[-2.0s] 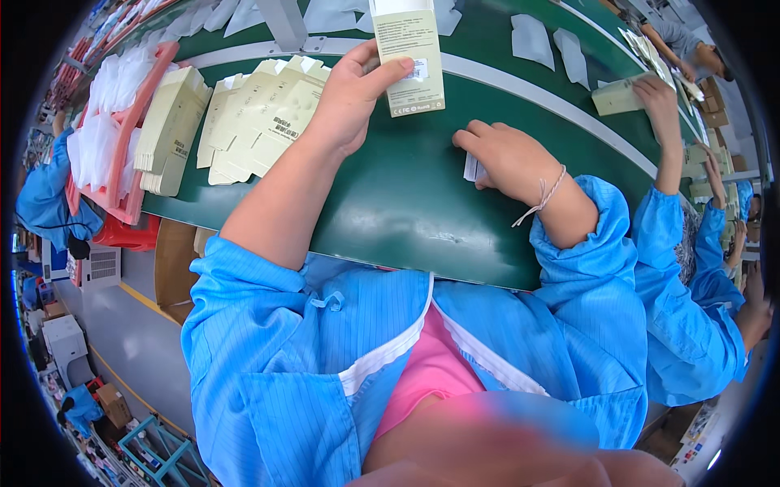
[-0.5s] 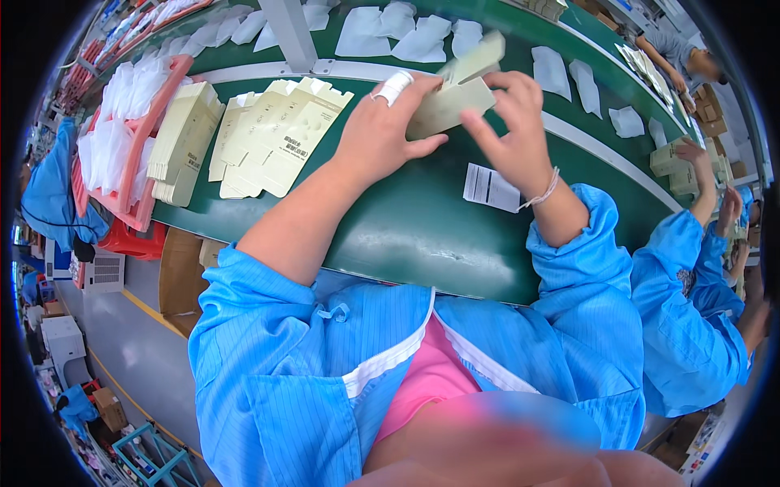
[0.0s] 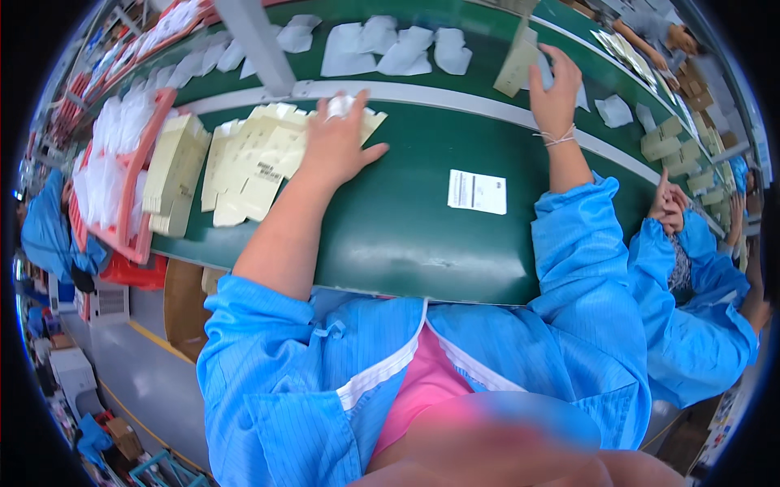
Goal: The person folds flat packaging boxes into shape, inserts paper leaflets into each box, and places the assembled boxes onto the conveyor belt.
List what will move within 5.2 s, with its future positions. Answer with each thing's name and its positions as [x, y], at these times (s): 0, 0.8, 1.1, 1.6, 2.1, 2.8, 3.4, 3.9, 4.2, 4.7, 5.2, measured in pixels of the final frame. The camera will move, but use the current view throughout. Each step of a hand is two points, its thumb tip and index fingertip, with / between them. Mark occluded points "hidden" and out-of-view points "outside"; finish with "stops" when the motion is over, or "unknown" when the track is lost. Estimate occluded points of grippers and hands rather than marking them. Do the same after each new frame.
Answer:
cream packaging box: [518, 61] [606, 94] stops
cream packaging box: [347, 131] [349, 146] [350, 151] [354, 153] [372, 124] [452, 134] [440, 165] [444, 166] [432, 156] [447, 97] [384, 96]
left hand: [386, 152]/[369, 93] [340, 155]/[323, 94] [340, 161]/[321, 96] [343, 164]/[328, 98] [376, 128]/[323, 58] [411, 185]/[358, 96] [323, 169]/[375, 126] [347, 162]/[376, 134] [383, 194]/[364, 134] [397, 138]/[327, 70] [391, 109]/[364, 80]
right hand: [536, 63]/[537, 53] [532, 355]/[510, 354] [559, 350]/[556, 332] [550, 361]/[544, 350] [434, 153]/[471, 63] [408, 206]/[449, 75] [411, 187]/[417, 129] [424, 181]/[393, 136] [413, 173]/[387, 154] [435, 148]/[423, 110] [475, 208]/[452, 176]

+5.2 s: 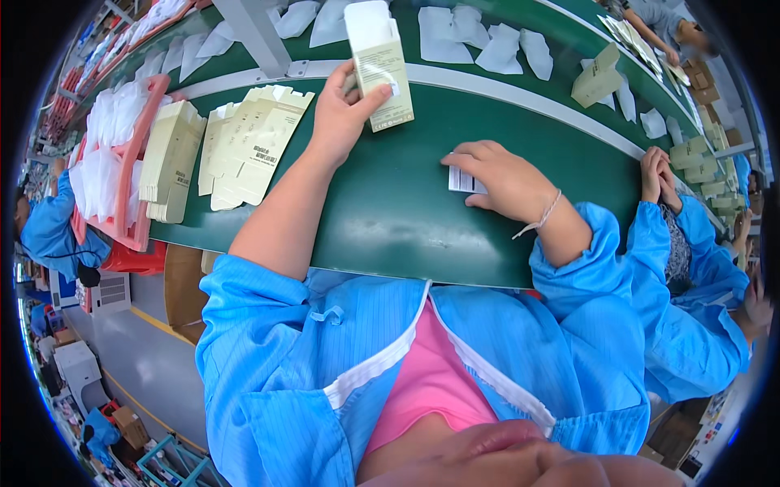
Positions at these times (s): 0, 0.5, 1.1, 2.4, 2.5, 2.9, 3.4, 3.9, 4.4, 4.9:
cream packaging box: [381, 73] [410, 87] [391, 145] outside stops
cream packaging box: [271, 144] [271, 144] [271, 144] [284, 132] [282, 128] [368, 176] [393, 133] [378, 148] [393, 121] [357, 108]
white paper leaflet: [469, 179] [477, 158] [458, 100] hidden hidden hidden hidden hidden hidden hidden
left hand: [388, 87]/[360, 57] [417, 101]/[394, 66] [402, 183]/[408, 126] [304, 130]/[264, 85] [308, 128]/[267, 85] [401, 194]/[354, 70] [401, 180]/[377, 87] [401, 180]/[383, 105] [401, 157]/[355, 68] [368, 114]/[356, 93]
right hand: [474, 190]/[451, 157] [487, 162]/[480, 149] [485, 95]/[478, 77] [377, 166]/[361, 119] [375, 173]/[358, 124] [387, 197]/[412, 68] [419, 131]/[461, 57] [410, 139]/[389, 96] [430, 147]/[435, 94] [462, 195]/[449, 162]

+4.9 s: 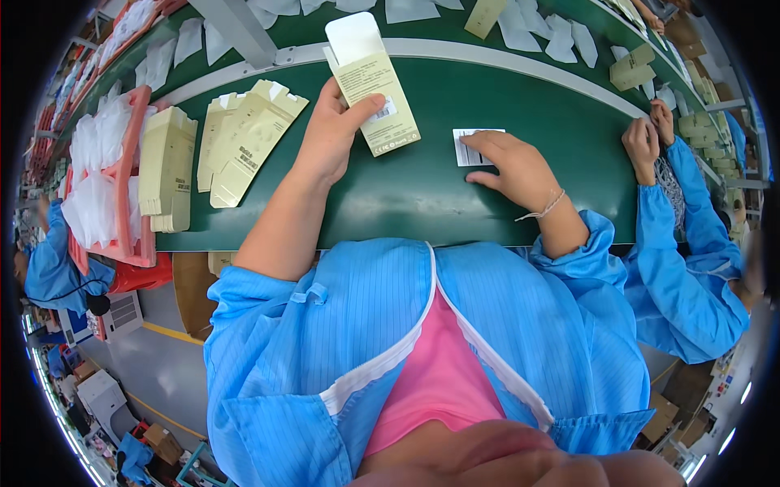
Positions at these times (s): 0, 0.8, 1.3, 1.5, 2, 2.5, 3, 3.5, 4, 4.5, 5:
cream packaging box: [373, 91] [383, 107] [384, 109] [388, 113] [388, 116] [391, 117] [395, 121] [398, 118] [412, 128] [403, 175] [590, 31]
cream packaging box: [257, 144] [257, 144] [257, 144] [257, 144] [257, 144] [257, 144] [257, 144] [257, 144] [257, 144] [257, 144] [276, 112]
white paper leaflet: [477, 147] [479, 151] [473, 148] [489, 124] [484, 132] [478, 139] [476, 136] [471, 133] [453, 119] hidden hidden
left hand: [383, 96]/[363, 74] [399, 113]/[387, 83] [403, 117]/[391, 84] [407, 120]/[393, 87] [411, 125]/[396, 90] [414, 128]/[400, 94] [415, 134]/[403, 99] [417, 137]/[404, 100] [425, 160]/[415, 102] [413, 131]/[383, 68] [290, 136]/[270, 80]
right hand: [478, 168]/[465, 137] [477, 169]/[466, 146] [482, 158]/[472, 142] [505, 119]/[498, 105] [504, 116]/[503, 105] [501, 121]/[501, 115] [496, 131]/[500, 115] [485, 150]/[481, 133] [500, 103]/[489, 95] [439, 100]/[445, 77] [558, 37]/[567, 27]

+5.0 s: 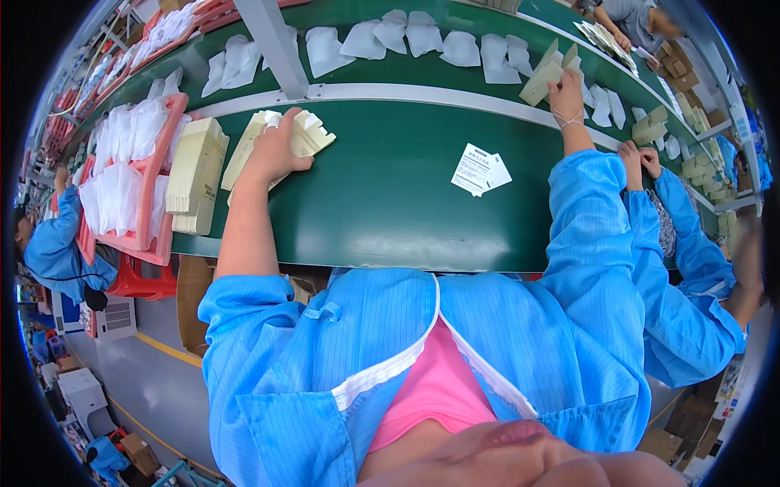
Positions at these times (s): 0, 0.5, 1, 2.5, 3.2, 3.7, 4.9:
cream packaging box: [569, 71] [614, 101] stops
cream packaging box: [301, 140] [298, 141] [406, 162] [426, 177] [376, 140] [388, 152] [534, 76]
cream packaging box: hidden hidden [298, 162] [298, 162] [298, 162] [298, 162] [314, 148]
left hand: [310, 164]/[296, 111] [312, 159]/[295, 100] [421, 212]/[408, 110] [430, 200]/[430, 141] [389, 159]/[377, 128] [399, 176]/[392, 138] [318, 177]/[308, 113]
right hand: [547, 80]/[555, 70] [484, 121]/[485, 92] [425, 207]/[454, 95] [437, 172]/[416, 144] [468, 166]/[469, 138] [475, 164]/[476, 147] [535, 79]/[545, 66]

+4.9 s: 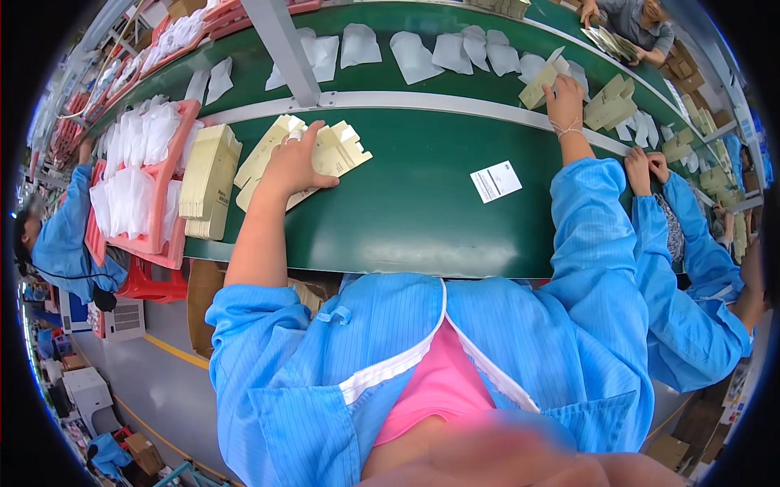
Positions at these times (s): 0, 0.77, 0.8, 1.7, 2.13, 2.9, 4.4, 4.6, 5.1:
cream packaging box: [542, 83] [568, 84] stops
cream packaging box: [327, 156] [450, 160] [449, 158] [435, 185] [435, 162] [413, 147] [440, 162] [430, 155] [554, 70]
white paper leaflet: [496, 181] [496, 181] [496, 181] [496, 181] [496, 181] [488, 168] hidden hidden hidden
left hand: [330, 184]/[320, 121] [437, 212]/[412, 123] [437, 211]/[414, 129] [427, 214]/[408, 157] [407, 174]/[384, 130] [399, 174]/[387, 137] [430, 200]/[424, 150] [429, 200]/[419, 149] [425, 191]/[425, 160]
right hand: [543, 86]/[553, 73] [444, 199]/[460, 100] [453, 192]/[462, 102] [432, 197]/[413, 162] [448, 227]/[440, 211] [482, 187]/[481, 162] [449, 158]/[448, 137] [435, 169]/[437, 149] [555, 74]/[564, 69]

